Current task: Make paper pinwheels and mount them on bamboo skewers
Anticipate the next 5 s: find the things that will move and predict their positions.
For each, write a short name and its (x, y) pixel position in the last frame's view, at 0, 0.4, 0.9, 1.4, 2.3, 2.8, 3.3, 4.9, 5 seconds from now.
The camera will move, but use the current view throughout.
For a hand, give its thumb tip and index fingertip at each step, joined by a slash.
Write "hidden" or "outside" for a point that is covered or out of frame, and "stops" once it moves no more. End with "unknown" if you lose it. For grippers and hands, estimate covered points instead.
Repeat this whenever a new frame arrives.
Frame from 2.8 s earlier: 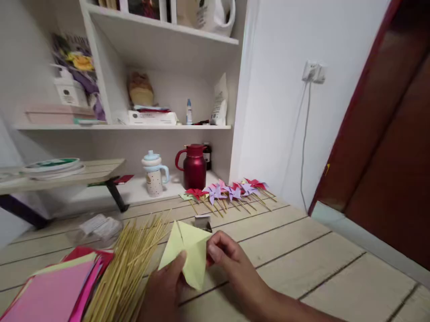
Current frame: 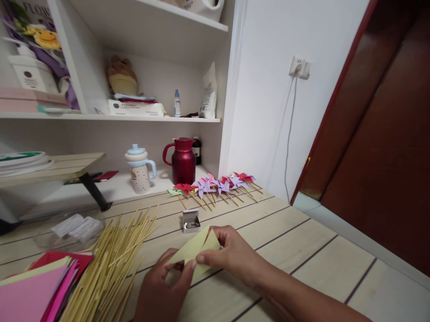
light yellow slit paper square: (196, 250) (200, 243) (194, 255) (186, 255) (173, 254) (176, 255) (175, 252) (177, 247) (178, 245)
left hand: (193, 260)/(192, 263) (190, 252)/(185, 243) (191, 253)/(191, 258) unknown
right hand: (197, 262)/(195, 254) (199, 248)/(193, 238) (191, 257)/(186, 249) (205, 235)/(201, 234) (198, 268)/(180, 245) (204, 262)/(180, 259) (185, 274)/(184, 271) (187, 263)/(190, 265) (188, 263)/(191, 265)

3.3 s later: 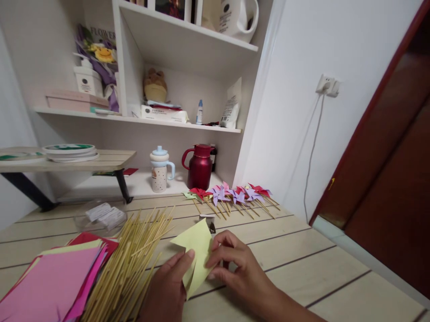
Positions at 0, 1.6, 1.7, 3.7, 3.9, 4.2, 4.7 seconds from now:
light yellow slit paper square: (197, 251) (198, 246) (198, 246) (198, 246) (199, 248) (202, 249) (205, 247)
right hand: (206, 275)/(206, 271) (207, 264)/(210, 267) (207, 265)/(211, 267) (208, 262)/(206, 263) (209, 262)/(210, 265) (209, 263)/(213, 268) (211, 262)/(215, 267)

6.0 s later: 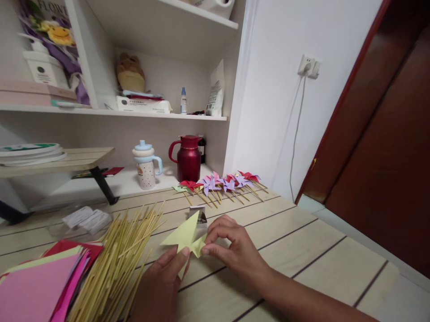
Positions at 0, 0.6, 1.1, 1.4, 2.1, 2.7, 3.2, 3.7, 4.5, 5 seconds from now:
light yellow slit paper square: (187, 241) (195, 242) (195, 240) (198, 242) (204, 255) (208, 244) (211, 237) (214, 275) stops
right hand: (199, 250)/(205, 252) (200, 254)/(207, 255) (198, 256)/(206, 257) (196, 260)/(205, 252) (210, 253)/(201, 245) (209, 240)/(210, 241) (216, 235)/(212, 232) (212, 267)/(212, 262) (210, 269)/(211, 262) (210, 265)/(209, 263)

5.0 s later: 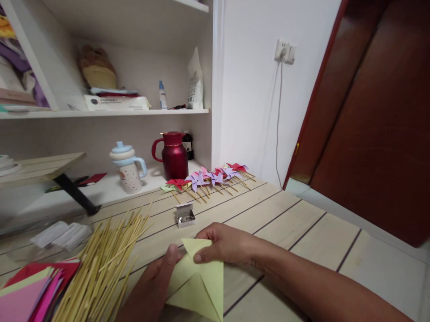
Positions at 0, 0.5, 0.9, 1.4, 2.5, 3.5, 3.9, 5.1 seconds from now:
light yellow slit paper square: (200, 275) (202, 271) (202, 274) (202, 267) (201, 268) (199, 267) (198, 267) (204, 233)
left hand: (184, 256)/(188, 262) (193, 253)/(195, 272) (195, 258)/(195, 273) (192, 255)/(191, 269) (191, 256)/(189, 275) (189, 257)/(187, 268) (189, 258)/(186, 270) unknown
right hand: (196, 265)/(196, 262) (198, 263)/(198, 261) (197, 263)/(200, 260) (199, 258)/(199, 255) (198, 263)/(200, 263) (202, 262)/(199, 260) (199, 266)/(197, 262) (204, 231)/(201, 229)

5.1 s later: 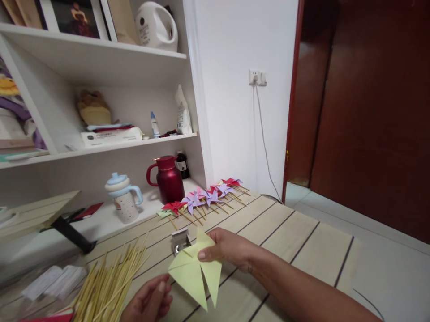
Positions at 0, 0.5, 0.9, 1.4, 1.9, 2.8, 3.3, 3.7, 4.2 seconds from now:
light yellow slit paper square: (198, 265) (198, 276) (197, 284) (196, 287) (195, 285) (200, 297) (187, 310) (176, 298) (166, 279)
right hand: (197, 263)/(196, 260) (198, 278)/(195, 271) (197, 286)/(196, 279) (195, 289)/(194, 284) (195, 286)/(195, 281) (198, 294)/(200, 283) (191, 316)/(184, 303) (174, 308)/(175, 289) (175, 239)/(170, 245)

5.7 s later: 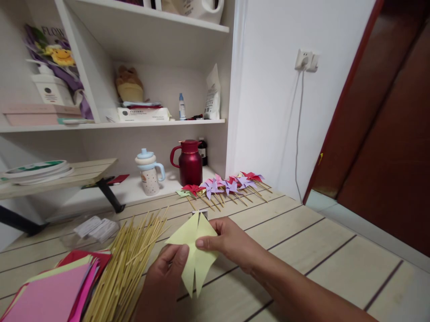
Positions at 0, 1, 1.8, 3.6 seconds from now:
light yellow slit paper square: (194, 248) (186, 249) (167, 239) (177, 242)
right hand: (196, 247)/(194, 244) (198, 227)/(197, 233) (190, 256)/(182, 244) (185, 251)/(192, 254)

